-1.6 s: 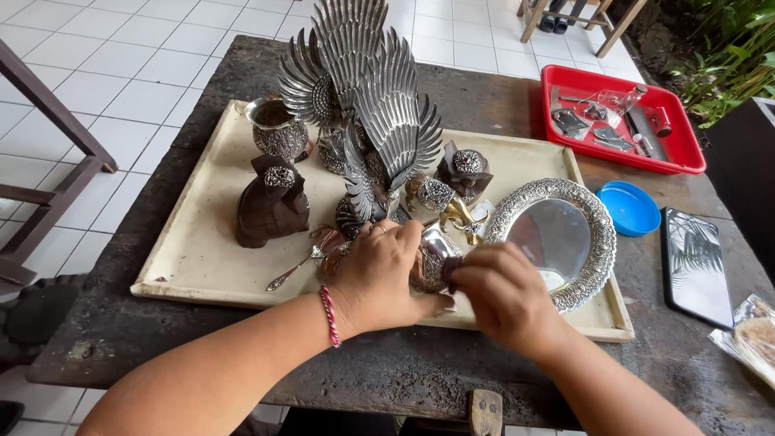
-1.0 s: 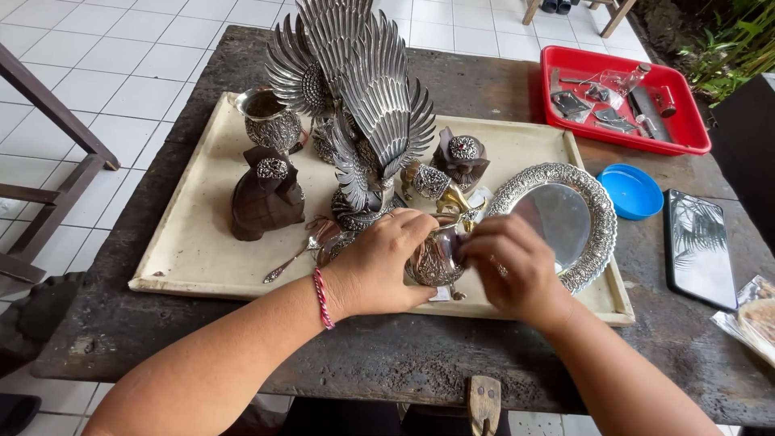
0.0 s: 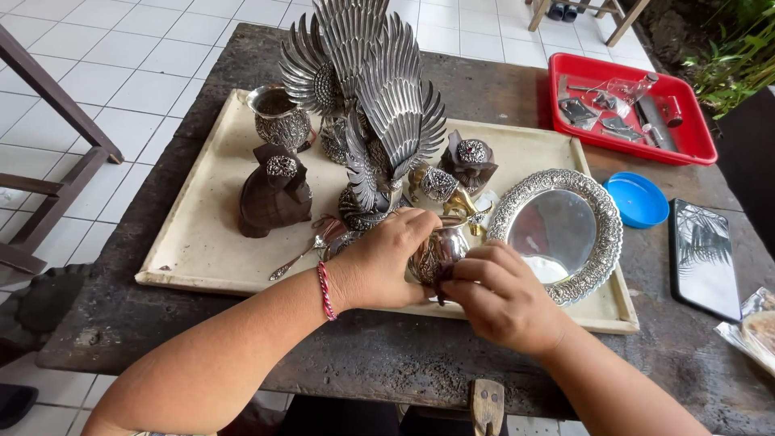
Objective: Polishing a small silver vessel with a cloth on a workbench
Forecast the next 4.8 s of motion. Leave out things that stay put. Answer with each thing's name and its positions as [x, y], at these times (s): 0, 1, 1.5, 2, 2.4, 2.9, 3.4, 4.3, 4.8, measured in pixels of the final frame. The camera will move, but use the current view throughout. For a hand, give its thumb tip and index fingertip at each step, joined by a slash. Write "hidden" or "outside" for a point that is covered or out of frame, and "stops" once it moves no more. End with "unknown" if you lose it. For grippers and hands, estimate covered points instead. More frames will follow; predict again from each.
maroon polishing cloth: [443, 283] [461, 258] [441, 285] [468, 253] [470, 250] [455, 278] [449, 276] [470, 252] [443, 279]
right hand: [441, 287]/[444, 290] [462, 269]/[459, 268] [443, 292]/[441, 291] [473, 259]/[473, 253] [475, 257]/[477, 251] [456, 277]/[455, 275] [455, 282]/[451, 280] [473, 258]/[472, 252] [440, 282]/[444, 279]

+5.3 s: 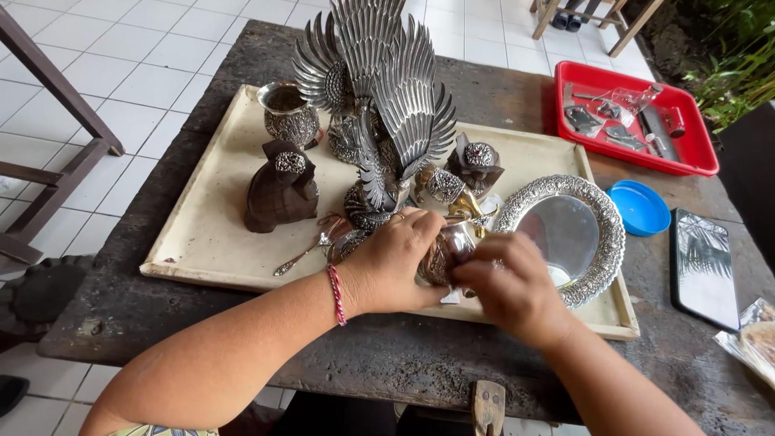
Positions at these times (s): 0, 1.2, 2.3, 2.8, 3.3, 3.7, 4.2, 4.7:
small ornate silver pot: [446, 252] [450, 259] [474, 259] [471, 271] [469, 269] [469, 266] stops
maroon polishing cloth: [458, 269] [466, 261] [480, 270] [473, 276] [465, 281] [467, 278] [491, 270] [480, 284]
left hand: [446, 289]/[442, 237] [454, 302]/[447, 252] [471, 274]/[448, 276] [469, 277]/[468, 280] [461, 280]/[458, 283] [476, 294]/[469, 286] [489, 284]/[449, 280] [478, 291]/[464, 294]
right hand: [458, 272]/[456, 272] [463, 273]/[470, 263] [483, 275]/[468, 250] [467, 314]/[465, 238] [468, 308]/[464, 239] [475, 312]/[466, 230] [470, 310]/[465, 233] [475, 298]/[469, 230]

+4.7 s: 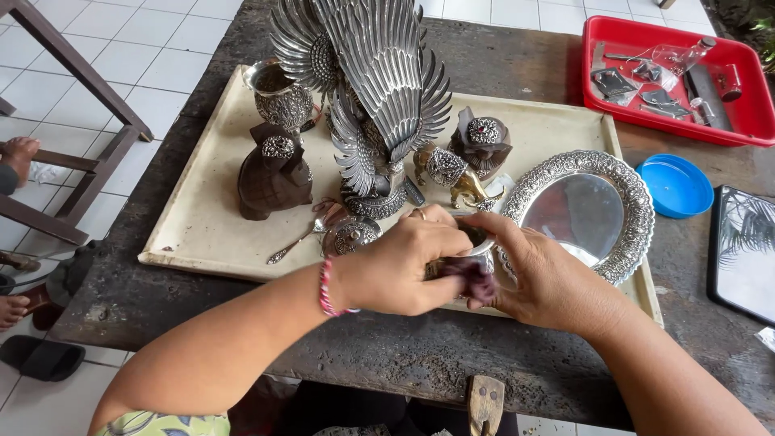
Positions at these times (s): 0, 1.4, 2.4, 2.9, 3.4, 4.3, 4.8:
maroon polishing cloth: [473, 280] [481, 289] [457, 277] [445, 278] [467, 299] [467, 305] [461, 278]
left hand: [472, 287]/[455, 290] [476, 299]/[443, 275] [454, 273]/[446, 276] [451, 274]/[445, 276] [465, 305]/[449, 274] [467, 308]/[451, 266] [459, 271]/[450, 266]
right hand: [471, 293]/[466, 220] [493, 292]/[461, 221] [466, 299]/[465, 217] [464, 309]/[465, 214] [476, 297]/[465, 217] [491, 294]/[465, 212] [466, 297]/[461, 218]

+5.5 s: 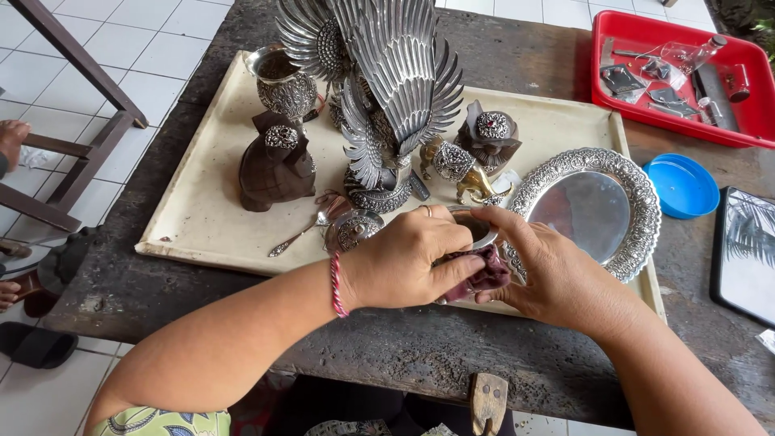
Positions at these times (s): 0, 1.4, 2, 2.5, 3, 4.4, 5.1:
maroon polishing cloth: [481, 272] [451, 274] [483, 292] [461, 276] [480, 271] [474, 298] [467, 276]
left hand: [482, 263]/[452, 266] [458, 265]/[446, 270] [488, 287]/[444, 270] [466, 265]/[455, 264] [488, 293]/[449, 276] [471, 298]/[446, 273] [461, 276]/[461, 272]
right hand: [480, 292]/[470, 215] [473, 300]/[477, 209] [503, 278]/[474, 211] [474, 293]/[477, 208] [479, 293]/[475, 211] [465, 304]/[472, 209] [461, 308]/[473, 211]

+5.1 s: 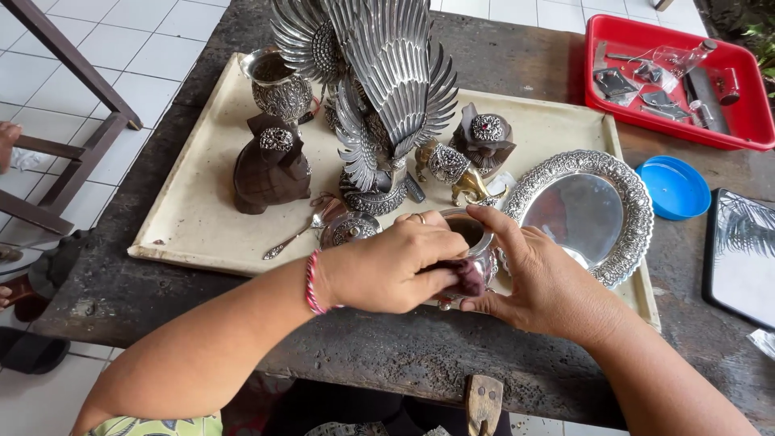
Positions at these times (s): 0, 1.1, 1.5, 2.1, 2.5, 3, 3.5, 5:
maroon polishing cloth: [463, 277] [476, 285] [478, 267] [484, 267] [477, 270] [476, 273] [471, 273] [484, 274]
left hand: [457, 278]/[457, 274] [469, 288]/[476, 268] [476, 269]/[461, 261] [484, 282]/[462, 262] [478, 291]/[470, 254] [477, 282]/[469, 265] [469, 268]/[462, 270] [490, 275]/[455, 266]
right hand: [457, 309]/[469, 212] [487, 291]/[484, 240] [483, 293]/[481, 209] [467, 296]/[476, 238] [475, 280]/[475, 233] [477, 276]/[475, 237] [470, 290]/[472, 236] [473, 290]/[474, 234]

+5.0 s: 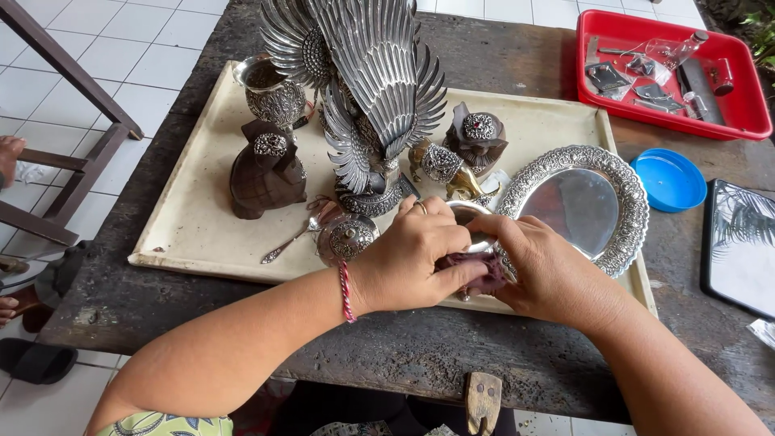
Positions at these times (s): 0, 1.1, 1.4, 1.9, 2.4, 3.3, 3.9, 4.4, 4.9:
maroon polishing cloth: [478, 271] [451, 280] [470, 278] [447, 280] [454, 278] [461, 278] [469, 277] [475, 276] [477, 278]
left hand: [484, 272]/[449, 265] [454, 279]/[432, 270] [473, 271]/[454, 267] [455, 289]/[434, 273] [458, 280]/[436, 271] [466, 268]/[439, 269] [482, 280]/[443, 267] [487, 272]/[440, 264] [492, 275]/[445, 267]
right hand: [469, 288]/[467, 233] [468, 291]/[466, 233] [474, 277]/[463, 225] [469, 291]/[466, 232] [466, 289]/[464, 230] [467, 289]/[465, 229] [493, 286]/[466, 227] [474, 279]/[467, 226] [466, 290]/[464, 223]

